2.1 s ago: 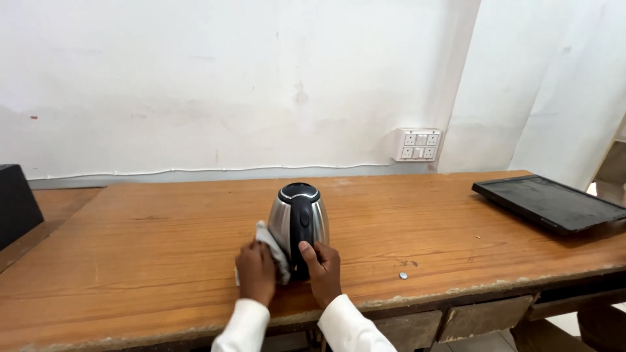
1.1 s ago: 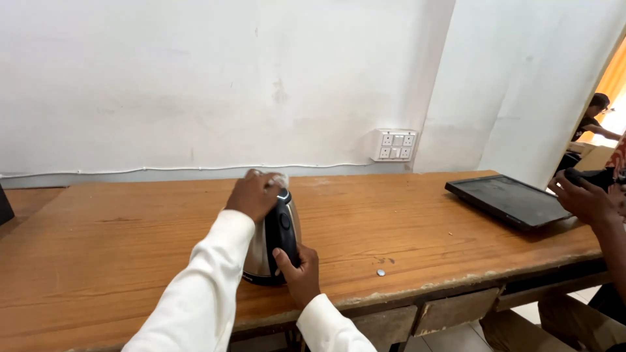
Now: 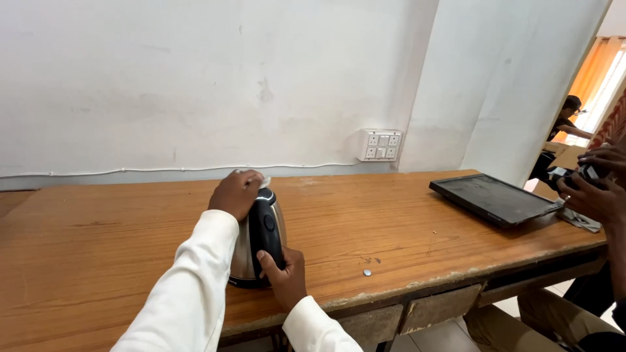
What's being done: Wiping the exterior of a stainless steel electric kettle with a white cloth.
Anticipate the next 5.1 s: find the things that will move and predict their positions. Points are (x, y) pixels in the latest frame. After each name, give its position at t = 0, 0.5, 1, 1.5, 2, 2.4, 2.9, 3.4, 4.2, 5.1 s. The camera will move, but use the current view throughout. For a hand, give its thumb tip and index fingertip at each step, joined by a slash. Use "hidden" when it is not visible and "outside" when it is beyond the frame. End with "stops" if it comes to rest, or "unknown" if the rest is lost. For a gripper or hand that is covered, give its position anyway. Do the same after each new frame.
white cloth: (264, 181) (256, 179) (217, 246) (224, 235) (225, 231) (224, 238) (223, 237) (225, 240) (227, 250) (230, 245)
left hand: (258, 174)/(260, 178) (256, 183)/(261, 181) (215, 247)/(214, 248) (225, 246)/(224, 234) (218, 250)/(217, 219) (220, 245)/(211, 234) (217, 242)/(211, 232) (222, 244)/(214, 232) (223, 248)/(219, 230) (226, 245)/(221, 236)

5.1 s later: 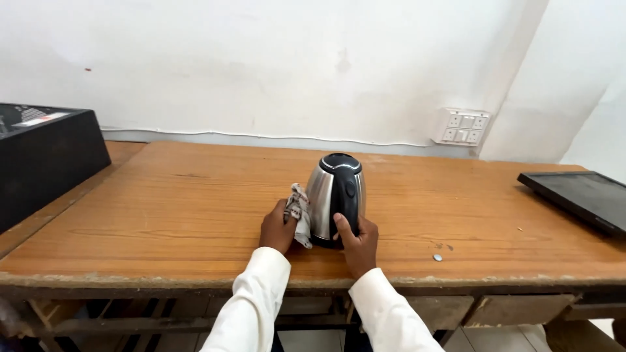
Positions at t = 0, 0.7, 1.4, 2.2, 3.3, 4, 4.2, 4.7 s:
white cloth: (298, 212) (298, 216) (283, 196) (298, 214) (289, 210) (301, 196) (301, 211) (300, 203)
left hand: (295, 212)/(290, 203) (293, 211)/(292, 202) (281, 201)/(278, 195) (292, 222)/(292, 205) (279, 200)/(276, 190) (306, 212)/(298, 199) (299, 208)/(297, 203) (297, 208)/(291, 192)

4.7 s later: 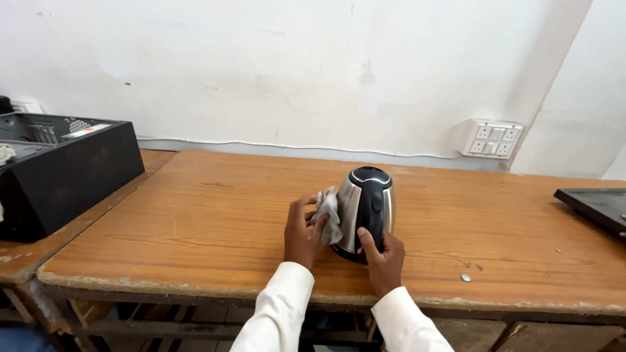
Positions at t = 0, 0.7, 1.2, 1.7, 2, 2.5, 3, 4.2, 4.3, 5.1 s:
white cloth: (328, 214) (325, 221) (324, 224) (328, 218) (326, 216) (337, 206) (336, 209) (344, 205) (350, 199) (358, 160)
left hand: (325, 219)/(319, 203) (326, 224)/(322, 211) (326, 232)/(322, 214) (329, 235)/(326, 213) (324, 233)/(325, 206) (335, 227)/(327, 204) (334, 228)/(329, 208) (341, 229)/(341, 209) (348, 220)/(348, 197) (365, 175)/(355, 162)

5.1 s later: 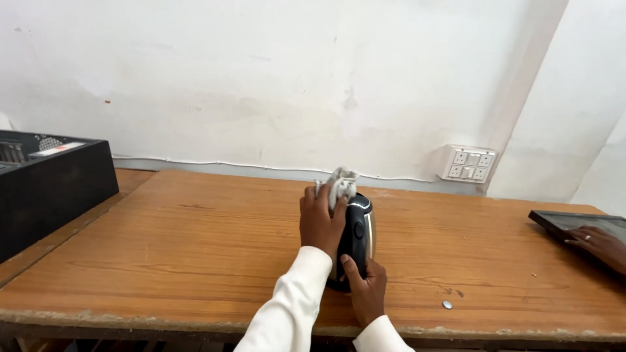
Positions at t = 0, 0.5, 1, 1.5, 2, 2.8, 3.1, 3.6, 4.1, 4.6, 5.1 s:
white cloth: (339, 186) (346, 182) (365, 187) (303, 232) (305, 225) (311, 223) (315, 228) (311, 215) (309, 219) (318, 219) (311, 231)
left hand: (347, 202)/(336, 188) (349, 191)/(339, 180) (361, 186)/(356, 182) (303, 233)/(301, 232) (299, 236)/(301, 218) (308, 233)/(303, 222) (315, 238)/(309, 223) (311, 236)/(306, 216) (307, 235)/(303, 219) (314, 238)/(308, 220) (312, 245)/(308, 228)
right hand: (346, 256)/(343, 269) (346, 254)/(346, 272) (345, 255)/(345, 270) (343, 254)/(344, 268) (345, 263)/(344, 265) (349, 259)/(367, 234) (352, 256)/(359, 246) (358, 257)/(362, 250) (356, 259)/(359, 258) (356, 250)/(356, 253) (375, 242)/(360, 248)

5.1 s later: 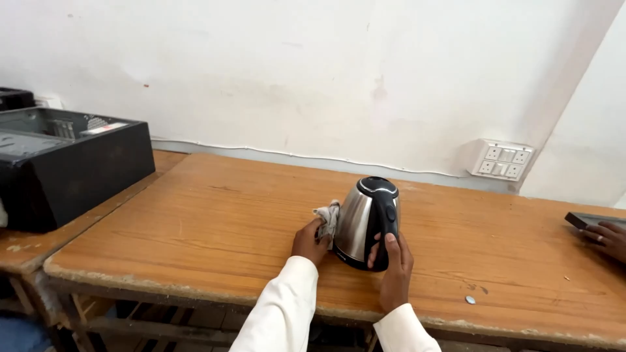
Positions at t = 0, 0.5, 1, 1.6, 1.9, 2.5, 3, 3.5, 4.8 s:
stainless steel electric kettle: (369, 223) (370, 224) (368, 225) (382, 225) (370, 220) (367, 219) stops
white cloth: (328, 220) (339, 208) (333, 209) (348, 229) (346, 227) (350, 223) (351, 222) (336, 219) (323, 223)
left hand: (329, 234)/(325, 217) (334, 232)/(331, 215) (329, 229)/(326, 213) (345, 244)/(342, 233) (347, 245)/(343, 233) (350, 239)/(344, 226) (349, 244)/(345, 221) (338, 238)/(329, 214) (328, 236)/(321, 230)
right hand: (393, 234)/(377, 239) (391, 235)/(374, 241) (400, 234)/(380, 248) (384, 236)/(403, 226) (380, 234)/(389, 228) (380, 233)/(383, 230) (377, 232)/(381, 230) stops

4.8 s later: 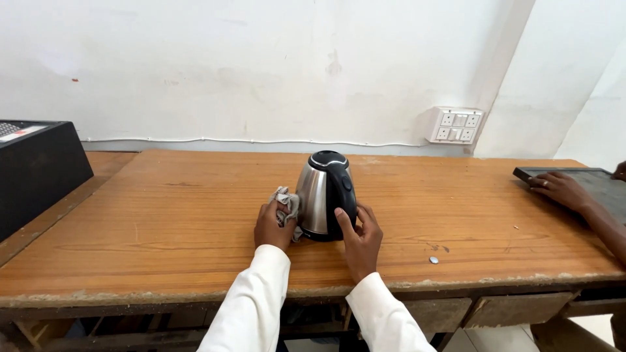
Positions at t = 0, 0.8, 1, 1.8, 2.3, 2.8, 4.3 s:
white cloth: (287, 207) (293, 207) (292, 206) (289, 194) (284, 203) (288, 198) (293, 197)
left hand: (294, 220)/(285, 214) (303, 215)/(292, 207) (302, 216)/(287, 201) (292, 211)/(285, 194) (290, 214)/(281, 200) (293, 207)/(285, 195) (300, 210)/(291, 198)
right hand: (340, 208)/(341, 202) (338, 219)/(339, 211) (339, 218)/(341, 210) (343, 216)/(343, 216) (345, 217)/(343, 219) (344, 217)/(345, 218) (343, 218)/(345, 210)

